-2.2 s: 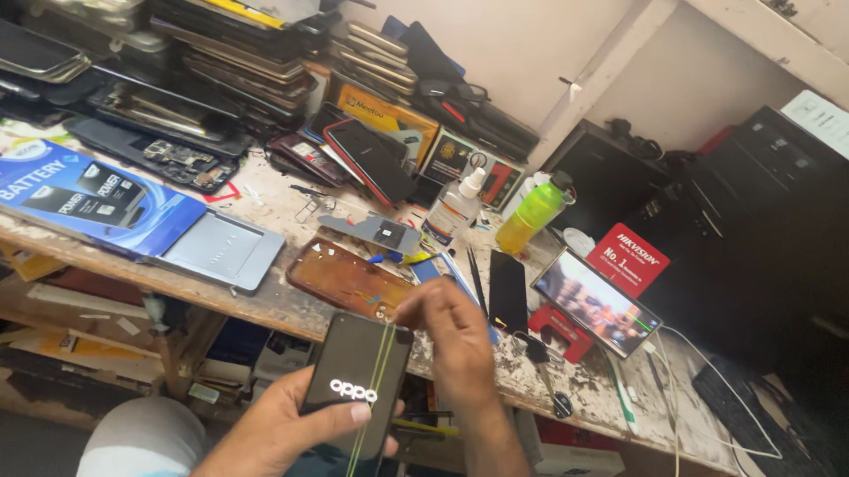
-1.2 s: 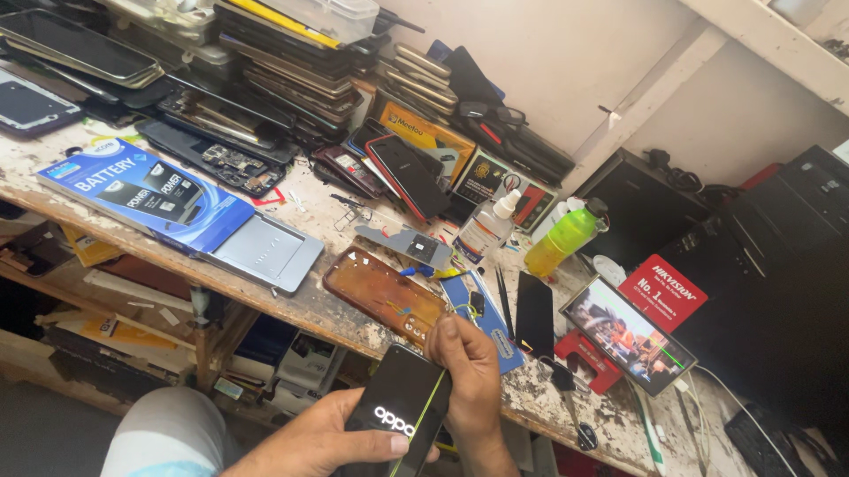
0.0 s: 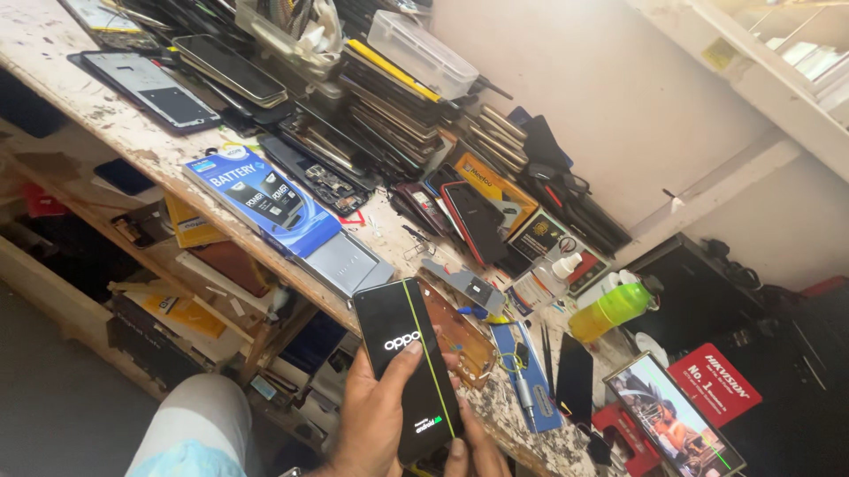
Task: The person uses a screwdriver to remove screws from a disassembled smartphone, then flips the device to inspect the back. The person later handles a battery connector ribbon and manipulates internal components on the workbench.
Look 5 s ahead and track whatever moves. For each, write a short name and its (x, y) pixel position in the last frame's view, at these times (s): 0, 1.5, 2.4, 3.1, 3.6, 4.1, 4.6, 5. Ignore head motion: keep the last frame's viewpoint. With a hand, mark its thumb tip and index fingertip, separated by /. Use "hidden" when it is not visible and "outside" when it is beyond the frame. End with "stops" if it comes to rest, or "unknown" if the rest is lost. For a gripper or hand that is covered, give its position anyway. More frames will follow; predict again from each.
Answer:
Oppo smartphone with yellow frame: (409, 367) (378, 438) (359, 421) (361, 434) (373, 371) (411, 384) (465, 434) outside
black POWER phone battery: hidden hidden hidden hidden hidden hidden (486, 435) outside
silver cylindrical tool with yellow wire: (521, 388) (522, 362) (547, 373) (567, 364) stops
left hand: (414, 345)/(425, 329) (386, 430)/(406, 401) (373, 420)/(390, 376) (368, 435)/(380, 407) (384, 376)/(392, 338) (415, 385)/(423, 339) (407, 390)/(453, 387) outside
right hand: (464, 437)/(468, 405) (512, 359)/(519, 365) (520, 382)/(526, 369) (518, 352)/(534, 349) (443, 441)/(432, 443) (447, 464)/(445, 468) outside/(547, 450) outside

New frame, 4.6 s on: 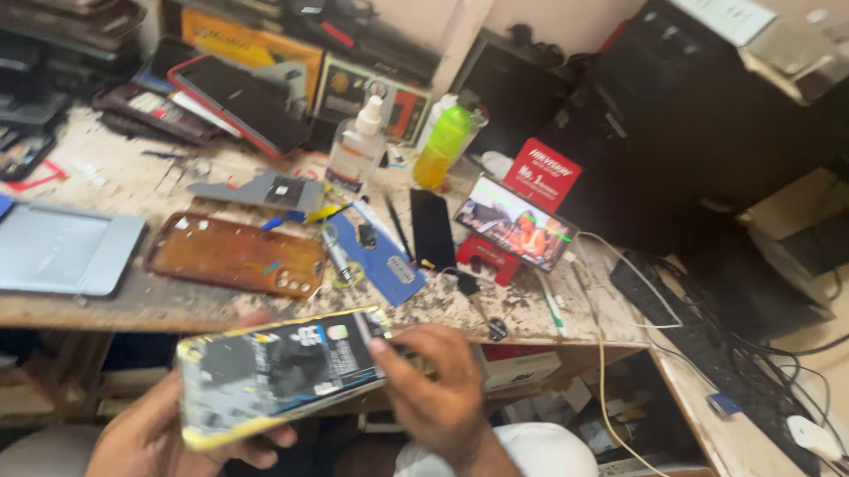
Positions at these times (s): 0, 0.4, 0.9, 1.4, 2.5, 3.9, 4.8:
Oppo smartphone with yellow frame: (285, 375) (333, 427) (344, 416) (334, 422) (348, 424) outside (353, 473)
black POWER phone battery: (313, 360) (338, 412) (350, 402) (336, 416) (348, 427) outside outside
left hand: (187, 370)/(260, 328) (320, 430)/(339, 396) (339, 415)/(347, 379) (324, 443)/(318, 403) (318, 447)/(315, 401) outside outside
right hand: (388, 371)/(375, 345) (398, 389)/(377, 378) (398, 385)/(390, 368) (381, 400)/(378, 381) (410, 414)/(400, 402) (405, 467)/(412, 456) (415, 456)/(395, 447)

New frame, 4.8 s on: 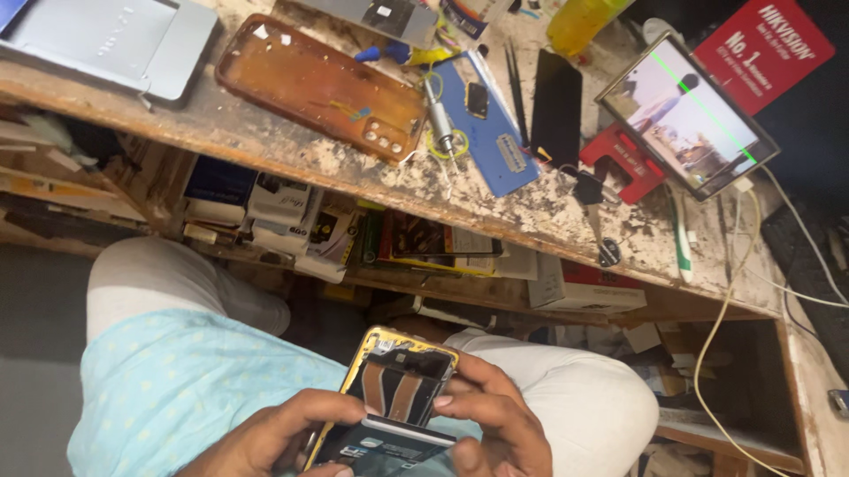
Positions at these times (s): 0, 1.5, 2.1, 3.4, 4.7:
Oppo smartphone with yellow frame: (381, 415) (381, 367) (437, 374) (402, 321) (425, 345)
black POWER phone battery: (389, 447) (377, 379) (429, 382) (405, 326) (440, 382)
small thin metal blade: hidden hidden (688, 214) (604, 272) (461, 281)
left hand: (340, 473)/(360, 418) (360, 365)/(364, 322) (383, 381)/(409, 323) (379, 355)/(358, 281) (393, 415)/(382, 283)
right hand: (469, 433)/(441, 403) (434, 393)/(437, 384) (469, 389)/(473, 369) (464, 358)/(523, 317) (500, 401)/(557, 382)

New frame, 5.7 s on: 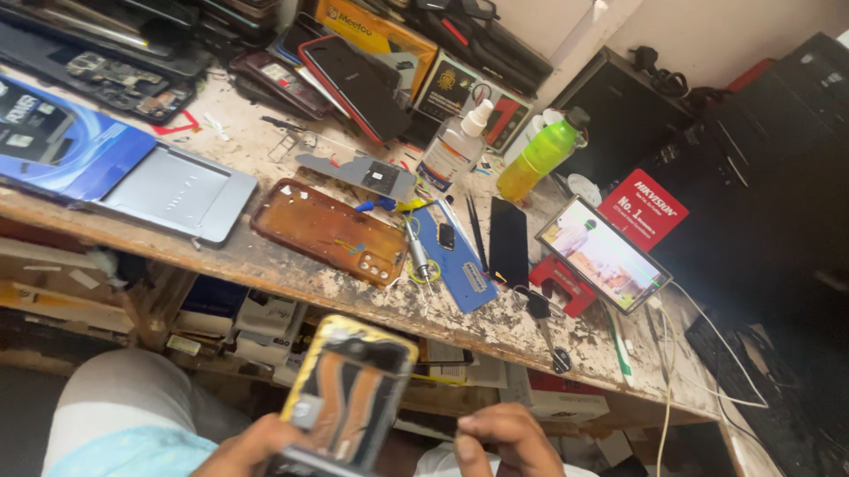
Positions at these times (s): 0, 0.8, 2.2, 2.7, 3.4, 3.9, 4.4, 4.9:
Oppo smartphone with yellow frame: (342, 404) (342, 336) (352, 416) (341, 427) (348, 425) (348, 424) (340, 423) (350, 422)
black POWER phone battery: (318, 465) (355, 387) (378, 462) outside outside outside outside outside
small thin metal blade: (471, 285) (455, 245) (393, 373) (359, 383) (361, 384) (361, 384) (364, 383) (368, 376)
left hand: (299, 470)/(303, 447) (325, 401)/(328, 377) outside/(352, 474) outside/(353, 474) outside/(354, 475) outside outside outside
right hand: (463, 430)/(472, 422) (450, 249)/(462, 240) (416, 387)/(421, 369) (377, 398)/(378, 381) (377, 400)/(378, 381) (375, 398)/(375, 381) (383, 402)/(382, 385) (383, 397)/(393, 392)

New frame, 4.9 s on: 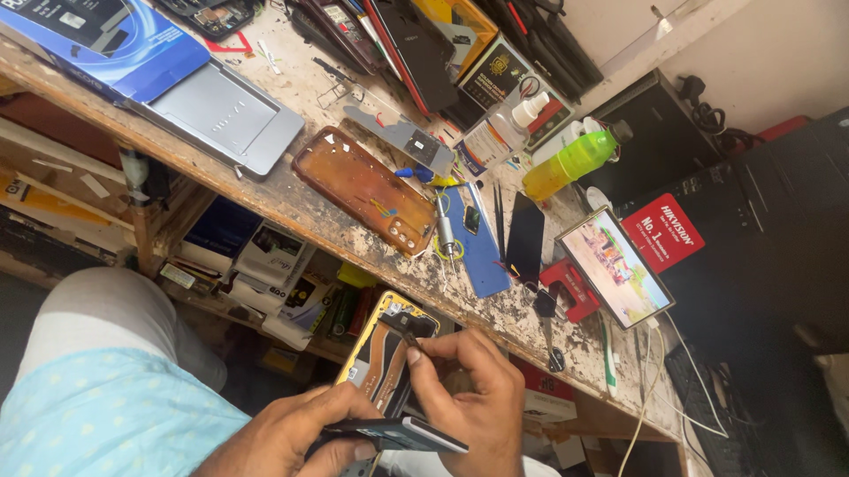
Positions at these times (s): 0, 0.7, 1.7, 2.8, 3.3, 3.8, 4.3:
Oppo smartphone with yellow frame: (375, 374) (373, 368) (363, 385) (379, 394) (377, 394) stops
black POWER phone battery: (398, 435) (384, 438) (380, 467) outside outside outside outside
small thin metal blade: (405, 334) (463, 339) (408, 347) (418, 374) (413, 364) (406, 357) (396, 358)
left hand: (355, 456)/(370, 426) (350, 448)/(359, 428) (325, 457)/(353, 446) (347, 474)/(369, 459) stops
right hand: (417, 355)/(425, 353) (470, 351)/(472, 335) (409, 361)/(418, 359) (417, 387)/(430, 390) (415, 375)/(424, 383) (408, 369)/(418, 377) (396, 370)/(409, 378)

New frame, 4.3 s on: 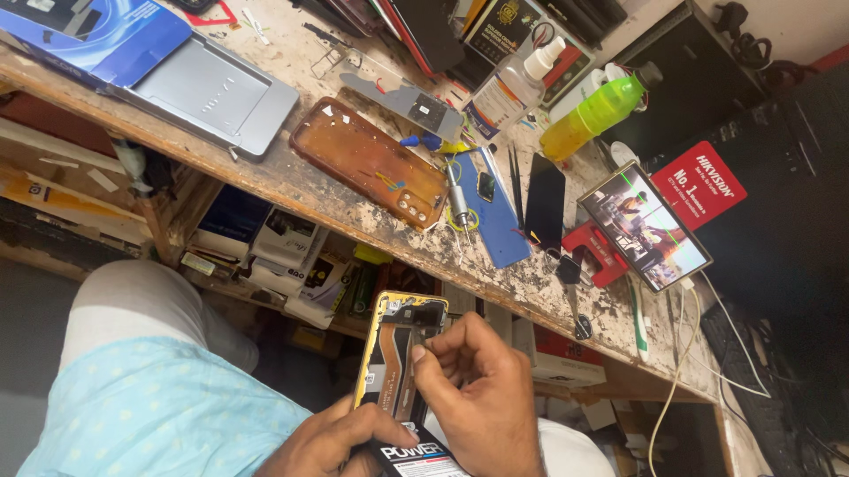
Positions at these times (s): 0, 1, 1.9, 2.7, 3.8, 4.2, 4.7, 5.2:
Oppo smartphone with yellow frame: (394, 375) (386, 376) (380, 376) (367, 375) (374, 378) (369, 378) (364, 378) (358, 375)
black POWER phone battery: (419, 461) (414, 462) (409, 468) (396, 468) (396, 468) (395, 468) (391, 468) (383, 468)
small thin metal blade: (417, 341) (402, 350) (394, 366) (379, 375) (378, 341) (372, 341) (364, 342) (358, 347)
left hand: (380, 456)/(400, 445) (363, 454)/(393, 442) (348, 463)/(385, 446) (339, 463)/(373, 446) (350, 470)/(378, 452) (344, 463)/(375, 449) (343, 465)/(371, 449) (335, 465)/(362, 447)
right hand: (417, 353)/(432, 361) (405, 364)/(419, 367) (392, 382)/(404, 383) (379, 393)/(393, 391) (382, 355)/(396, 361) (376, 355)/(386, 358) (365, 356)/(377, 358) (362, 363)/(373, 368)

